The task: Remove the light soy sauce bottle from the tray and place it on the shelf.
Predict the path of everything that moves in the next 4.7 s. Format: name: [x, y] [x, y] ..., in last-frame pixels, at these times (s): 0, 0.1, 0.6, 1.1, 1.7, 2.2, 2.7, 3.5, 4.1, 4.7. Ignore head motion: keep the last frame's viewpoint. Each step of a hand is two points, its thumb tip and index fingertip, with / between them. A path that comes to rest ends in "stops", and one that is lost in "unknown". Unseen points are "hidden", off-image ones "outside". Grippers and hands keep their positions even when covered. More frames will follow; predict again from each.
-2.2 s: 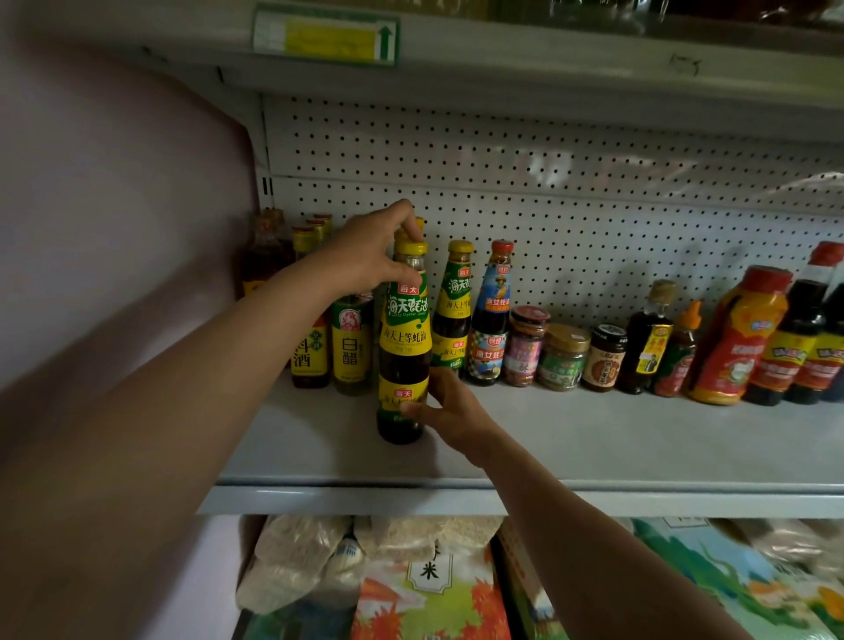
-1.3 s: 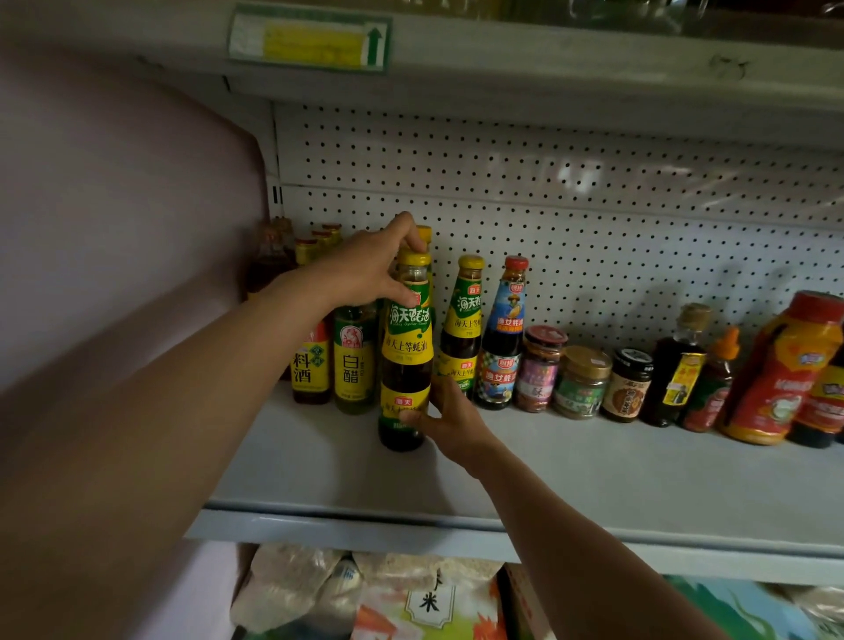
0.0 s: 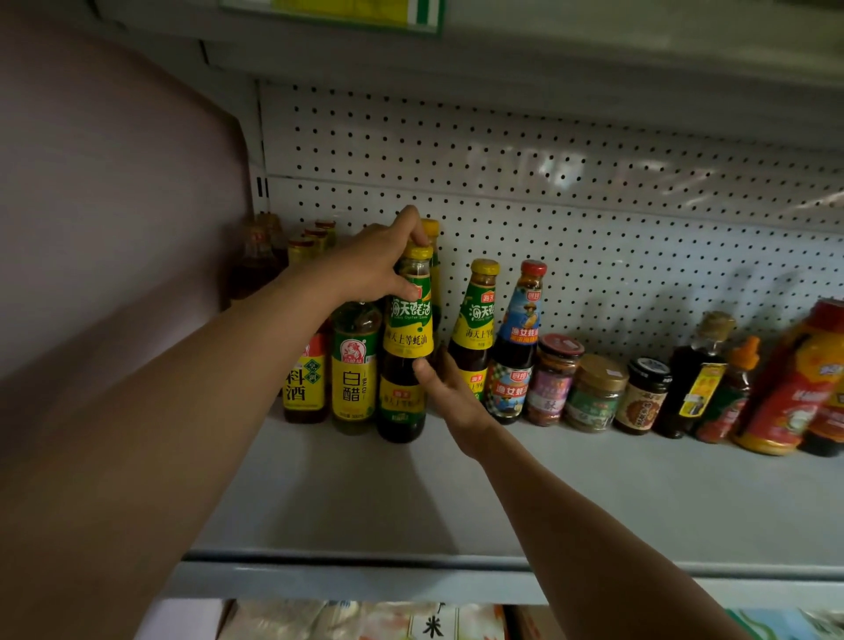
left hand: [420, 294]/[424, 246] [420, 293]/[423, 246] [420, 293]/[422, 246] [418, 294]/[421, 246] [420, 293]/[421, 245] [420, 293]/[421, 246] [416, 222]/[415, 219] [428, 240]/[425, 235] [438, 242]/[439, 236] [435, 242]/[434, 233]
right hand: [409, 361]/[418, 340] [418, 341]/[419, 333] [426, 314]/[405, 315] [430, 315]/[399, 317] [430, 320]/[409, 317] [434, 321]/[408, 320] [400, 368]/[412, 341] [397, 397]/[411, 367] [406, 399]/[414, 369] [404, 396]/[416, 368]

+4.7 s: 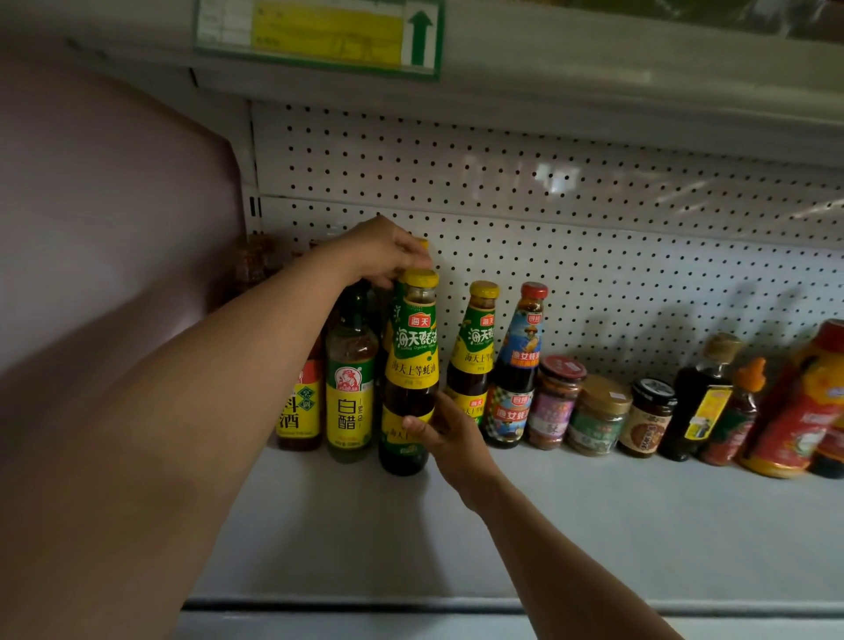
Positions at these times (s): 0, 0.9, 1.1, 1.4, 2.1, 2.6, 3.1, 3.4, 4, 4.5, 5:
large yellow-capped oyster sauce bottle: [393, 323] [405, 292] stops
left hand: [433, 263]/[431, 254] [369, 353]/[344, 308] [392, 539]/[349, 462] outside outside outside outside outside outside outside outside
right hand: [402, 423]/[414, 391] [465, 494]/[482, 438] [496, 612]/[513, 511] outside outside outside outside outside outside outside outside

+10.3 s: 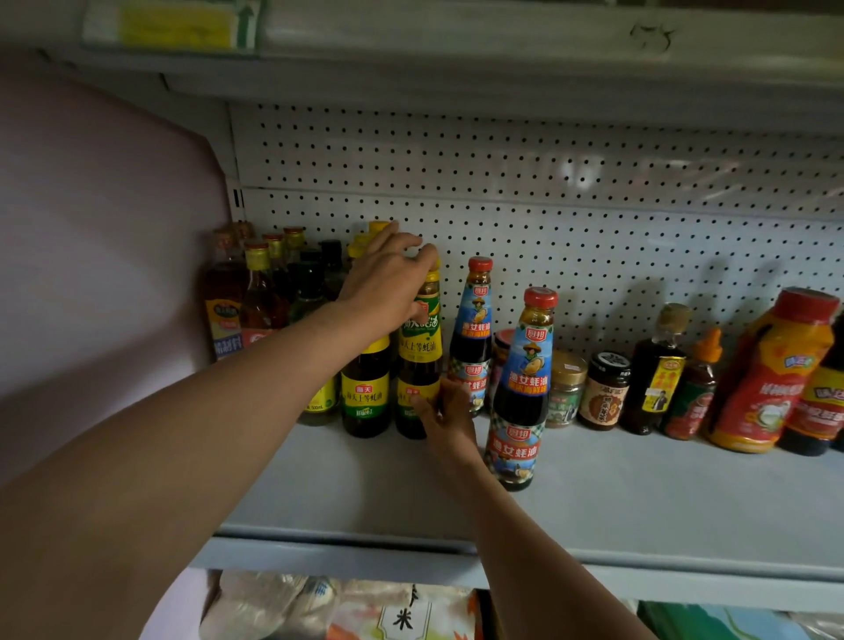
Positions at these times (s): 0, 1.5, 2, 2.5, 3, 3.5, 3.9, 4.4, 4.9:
small yellow-capped oyster sauce bottle: [434, 297] [441, 312] [442, 305] [446, 301] [464, 305] stops
small yellow-capped oyster sauce bottle: [419, 354] [413, 338] [412, 333] [412, 333] [414, 331] [414, 340] stops
red-capped blue-label sauce bottle: [471, 338] [471, 338] [471, 338] [471, 338] [471, 338] [471, 338] [471, 338] [471, 338] [486, 319]
red-capped blue-label sauce bottle: [524, 391] [524, 391] [524, 391] [524, 391] [524, 391] [524, 391] [505, 388] [474, 362] [470, 359]
left hand: [425, 319]/[426, 260] [421, 300]/[423, 250] [421, 294]/[423, 247] [422, 294]/[426, 247] [443, 286]/[446, 236] [549, 329]/[554, 278] [531, 332]/[534, 291] [488, 308]/[491, 273] [488, 306]/[491, 271]
right hand: [415, 395]/[427, 381] [405, 378]/[422, 375] [404, 370]/[422, 366] [408, 368]/[423, 361] [406, 375]/[427, 361] [551, 425]/[566, 426] [494, 458]/[515, 427] [506, 324]/[520, 316] [479, 285]/[483, 270]

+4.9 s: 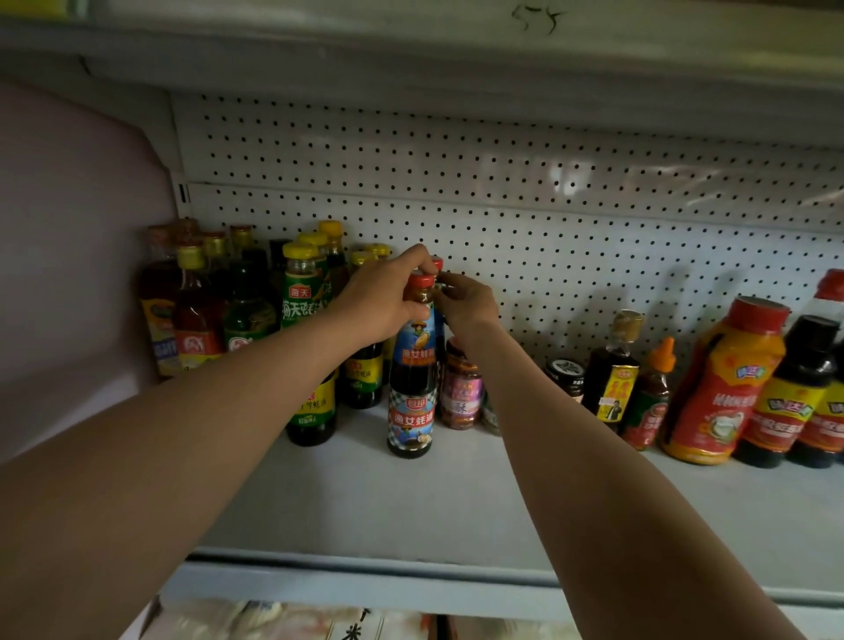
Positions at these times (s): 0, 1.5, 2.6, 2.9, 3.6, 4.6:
red-capped blue-label sauce bottle: [414, 366] [410, 341] stops
left hand: [429, 310]/[434, 273] [399, 384]/[361, 323] outside outside outside outside
right hand: [429, 288]/[437, 272] [461, 393]/[475, 380] outside outside outside outside

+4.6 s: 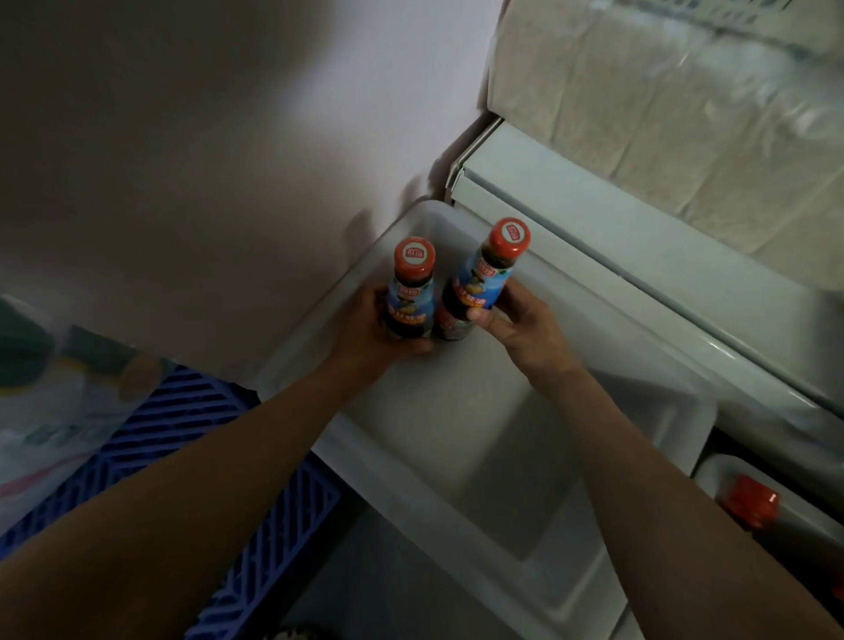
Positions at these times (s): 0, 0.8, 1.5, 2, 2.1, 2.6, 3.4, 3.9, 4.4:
red-capped blue-label sauce bottle: [411, 293] [433, 288] hidden hidden hidden hidden hidden hidden hidden
red-capped blue-label sauce bottle: [480, 280] [498, 293] hidden hidden hidden hidden hidden hidden hidden
left hand: [434, 352]/[401, 306] [445, 360]/[430, 312] unknown
right hand: [473, 318]/[477, 287] [473, 340]/[483, 309] unknown

